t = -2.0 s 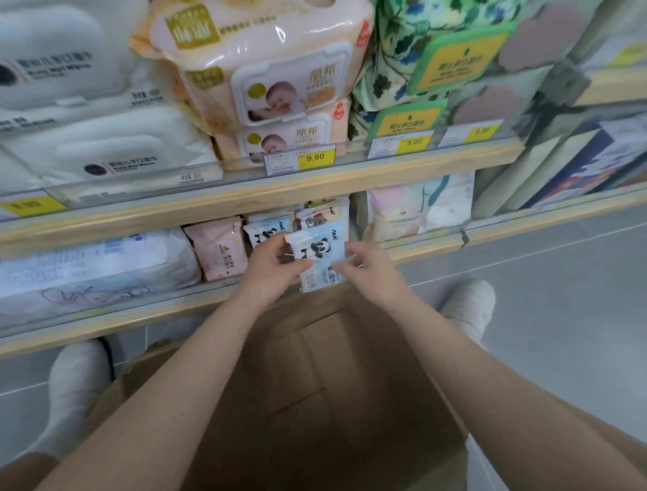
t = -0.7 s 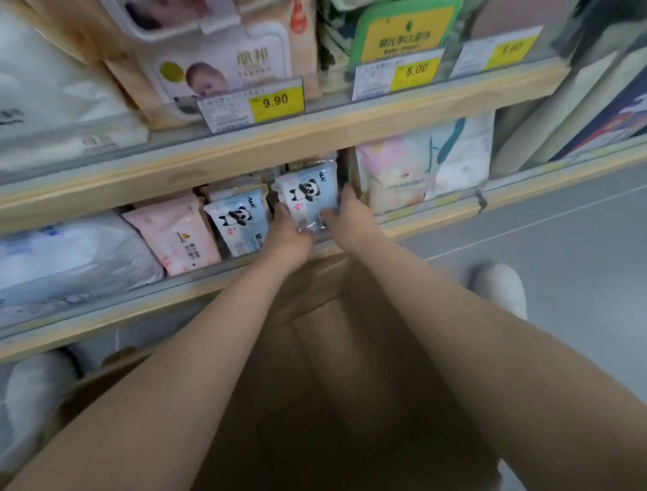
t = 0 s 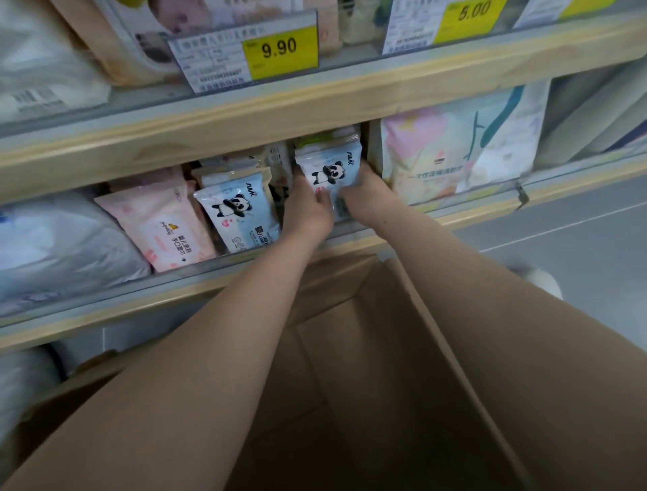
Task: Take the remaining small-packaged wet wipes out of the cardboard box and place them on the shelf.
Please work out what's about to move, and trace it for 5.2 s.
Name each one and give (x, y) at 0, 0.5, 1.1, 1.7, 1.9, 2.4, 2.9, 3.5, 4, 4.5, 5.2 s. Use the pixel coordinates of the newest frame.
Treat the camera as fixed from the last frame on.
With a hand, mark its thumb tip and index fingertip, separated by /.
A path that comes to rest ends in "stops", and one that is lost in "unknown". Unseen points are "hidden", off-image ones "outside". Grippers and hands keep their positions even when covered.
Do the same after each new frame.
small blue panda wipes pack: (331, 175) (336, 187) stops
small blue panda wipes pack: (240, 213) (240, 213) (262, 199) (262, 198) (267, 205) stops
left hand: (322, 183)/(311, 175) (237, 241)/(222, 223) (272, 208)/(242, 178) (255, 208)/(247, 175) (258, 226)/(240, 211) (217, 251)/(214, 235) (178, 278)/(165, 239) (187, 281)/(168, 248) unknown
right hand: (342, 191)/(339, 165) (289, 221)/(297, 191) (270, 214)/(287, 163) (271, 206)/(286, 157) (284, 214)/(292, 191) (285, 212)/(288, 214) (197, 227)/(194, 225) (238, 253)/(249, 219) outside outside outside

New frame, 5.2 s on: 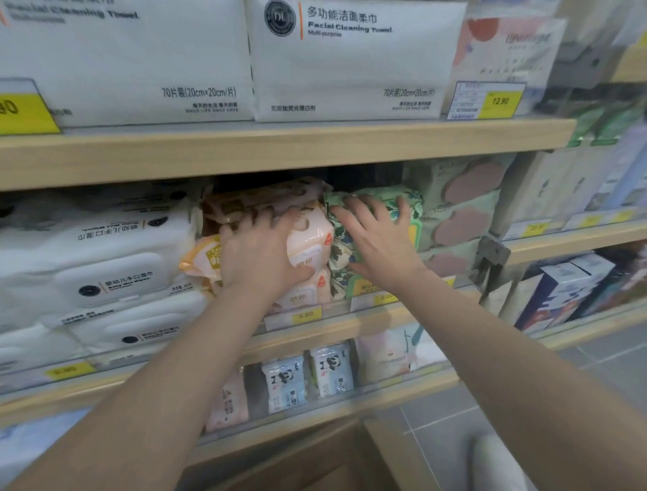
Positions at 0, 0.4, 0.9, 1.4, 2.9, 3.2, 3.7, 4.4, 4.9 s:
white lidded baby wipes pack: (106, 261) (106, 261) (110, 253) (123, 264) (167, 243) (170, 243) (190, 246) stops
left hand: (315, 261)/(293, 203) (315, 265)/(294, 207) (164, 237)/(159, 227) (166, 238)/(153, 228) outside outside outside outside outside
right hand: (354, 270)/(342, 210) (355, 268)/(340, 207) (249, 304)/(241, 237) (225, 264)/(231, 225) (19, 263)/(45, 220) outside/(9, 216) outside outside outside

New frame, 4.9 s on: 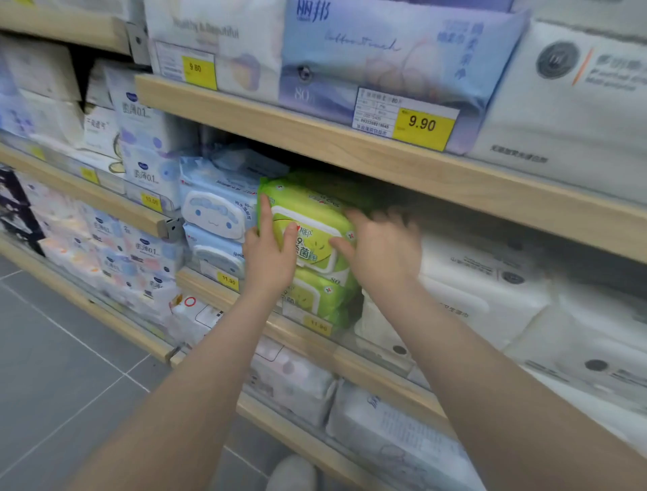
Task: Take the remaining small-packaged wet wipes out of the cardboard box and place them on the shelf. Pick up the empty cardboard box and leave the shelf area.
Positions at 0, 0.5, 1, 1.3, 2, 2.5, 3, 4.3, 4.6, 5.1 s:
white lidded baby wipes pack: (596, 349) (596, 349) (596, 349) (578, 334) (575, 332) (542, 335) (542, 335) hidden hidden hidden
white lidded baby wipes pack: (470, 289) (451, 281) (446, 278) (432, 276) (410, 280) (410, 280) (410, 280) hidden hidden hidden
open cardboard box: outside outside outside outside outside outside outside outside (123, 448) outside
left hand: (292, 220)/(261, 190) (379, 243)/(375, 212) (393, 257)/(388, 222) (547, 346)/(523, 276) outside/(596, 311) outside outside unknown
right hand: (335, 231)/(349, 204) (429, 314)/(442, 265) (436, 311)/(449, 261) (593, 381)/(639, 325) outside outside outside unknown

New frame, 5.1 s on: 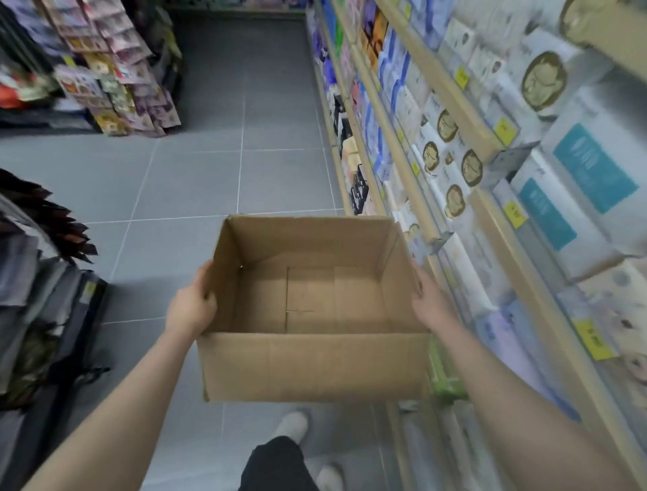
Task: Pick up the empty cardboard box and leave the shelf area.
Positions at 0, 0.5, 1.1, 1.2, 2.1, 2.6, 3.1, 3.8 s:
open cardboard box: (313, 306) (285, 223) (286, 133) (287, 120) (280, 50) (280, 20) (271, 2) outside
left hand: (206, 295)/(208, 259) (189, 202)/(191, 174) (213, 106)/(214, 84) (216, 91)/(217, 69) (226, 16)/(227, 2) outside outside outside
right hand: (421, 296)/(414, 260) (366, 197)/(362, 172) (351, 105)/(349, 87) (349, 94)/(347, 75) (324, 28)/(322, 10) (318, 1)/outside outside outside

